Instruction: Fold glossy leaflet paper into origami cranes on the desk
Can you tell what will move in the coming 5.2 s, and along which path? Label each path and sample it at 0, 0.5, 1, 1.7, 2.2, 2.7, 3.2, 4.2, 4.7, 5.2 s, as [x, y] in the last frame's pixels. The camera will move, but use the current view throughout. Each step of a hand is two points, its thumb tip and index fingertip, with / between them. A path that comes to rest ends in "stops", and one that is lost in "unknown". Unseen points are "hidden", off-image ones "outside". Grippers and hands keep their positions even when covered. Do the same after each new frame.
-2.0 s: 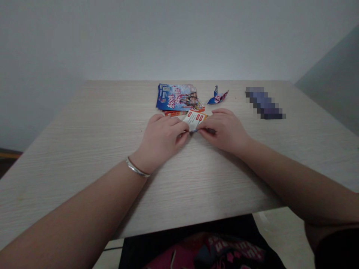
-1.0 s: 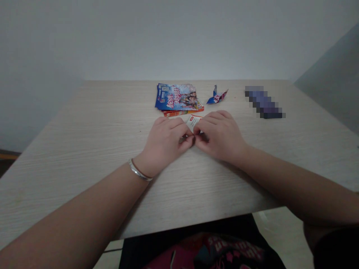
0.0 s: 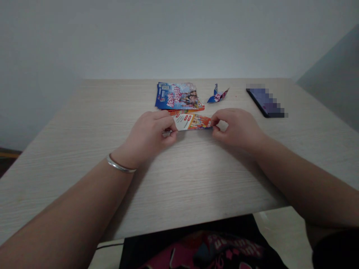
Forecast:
partly folded glossy leaflet sheet: [188, 123] [187, 125] [190, 130] [190, 129] [191, 130] [195, 127] [197, 128] [196, 126] [196, 129] [190, 126]
left hand: [172, 133]/[172, 137] [172, 136]/[177, 136] [184, 137]/[185, 141] [186, 135]/[187, 138] [182, 140]/[180, 143] [175, 138]/[173, 142] [172, 138]/[169, 141] [189, 134]/[183, 138] [187, 137]/[178, 143] [185, 141]/[175, 146]
right hand: [215, 128]/[213, 128] [204, 135]/[197, 130] [200, 131]/[192, 130] [193, 133]/[192, 134] [196, 135]/[196, 137] [207, 128]/[208, 130] [208, 128]/[212, 130] [208, 126]/[207, 127] [215, 126]/[213, 127] [209, 127]/[206, 116]

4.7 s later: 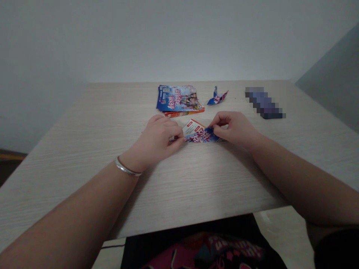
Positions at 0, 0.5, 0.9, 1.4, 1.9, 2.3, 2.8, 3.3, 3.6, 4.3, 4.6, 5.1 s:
partly folded glossy leaflet sheet: [194, 132] [189, 129] [199, 145] [193, 138] [187, 138] [182, 137] [182, 134] stops
left hand: [185, 139]/[177, 145] [184, 143]/[175, 148] [186, 142]/[193, 140] [185, 146]/[183, 140] [181, 145]/[182, 134] [184, 148]/[182, 135] [185, 158]/[187, 144] [179, 139]/[176, 145] [175, 137]/[172, 140] [179, 143]/[179, 142] [178, 142]/[177, 140] [177, 140]/[177, 140]
right hand: [213, 129]/[211, 130] [207, 130]/[204, 119] [205, 127]/[206, 130] [203, 138]/[201, 132] [208, 133]/[203, 136] [204, 144]/[201, 138] [207, 138]/[206, 140] [208, 138]/[201, 137] [200, 141]/[192, 142] [196, 142]/[195, 140] stops

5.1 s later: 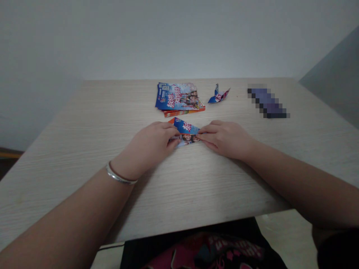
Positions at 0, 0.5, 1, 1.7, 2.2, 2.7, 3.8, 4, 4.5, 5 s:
left hand: [179, 140]/[178, 139] [179, 139]/[175, 140] [187, 145]/[188, 135] [193, 157]/[190, 134] [194, 156]/[195, 135] [196, 154]/[196, 133] [199, 155]/[198, 132] stops
right hand: [200, 140]/[197, 139] [200, 140]/[198, 139] [198, 136]/[194, 136] [202, 136]/[197, 136] [208, 134]/[203, 135] [213, 132]/[209, 135] [217, 131]/[213, 133] [218, 132]/[215, 134] stops

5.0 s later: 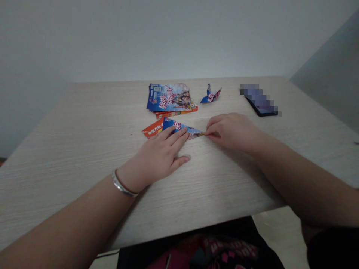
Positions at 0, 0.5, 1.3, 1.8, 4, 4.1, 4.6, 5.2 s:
left hand: [190, 160]/[188, 136] [189, 160]/[188, 137] [189, 160]/[187, 136] [188, 161]/[187, 137] [154, 149]/[145, 155] [163, 146]/[157, 140] [169, 143]/[172, 140] [177, 140]/[174, 140]
right hand: [208, 134]/[207, 137] [209, 133]/[206, 134] [209, 135]/[207, 137] [212, 131]/[210, 135] [198, 140]/[202, 143] [198, 140]/[200, 142] [191, 139]/[193, 138] [192, 136]/[191, 137]

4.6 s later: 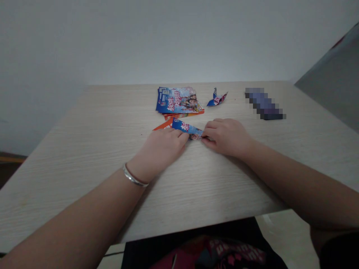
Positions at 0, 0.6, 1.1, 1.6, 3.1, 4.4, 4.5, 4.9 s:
partly folded glossy leaflet sheet: [180, 131] [182, 130] [183, 134] [188, 136] [174, 132] [184, 131] stops
left hand: [183, 142]/[185, 139] [191, 139]/[187, 139] [191, 138]/[187, 141] [186, 136]/[180, 140] [195, 139]/[192, 140] [173, 142]/[173, 142] [171, 143]/[171, 144] [176, 132]/[176, 131]
right hand: [203, 139]/[203, 138] [204, 136]/[202, 137] [199, 139]/[198, 139] [208, 137]/[206, 136] [199, 138]/[197, 140] [216, 139]/[217, 138] stops

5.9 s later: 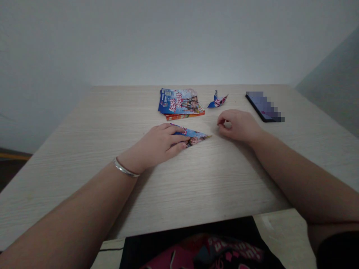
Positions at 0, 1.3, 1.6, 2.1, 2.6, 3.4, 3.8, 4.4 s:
partly folded glossy leaflet sheet: [181, 135] [184, 143] [185, 142] [187, 142] [186, 142] [188, 142] [185, 145] [186, 144]
left hand: [187, 146]/[190, 142] [190, 156]/[184, 134] [190, 158]/[183, 135] [191, 158]/[184, 135] [190, 158]/[182, 135] [189, 149]/[183, 135] [179, 149]/[180, 137] [179, 140]/[176, 140]
right hand: [221, 126]/[219, 126] [191, 153]/[195, 140] [193, 154]/[194, 136] [204, 130]/[212, 123] [198, 138]/[206, 124] [200, 131]/[196, 130] [198, 146]/[187, 139] [190, 157]/[188, 138]

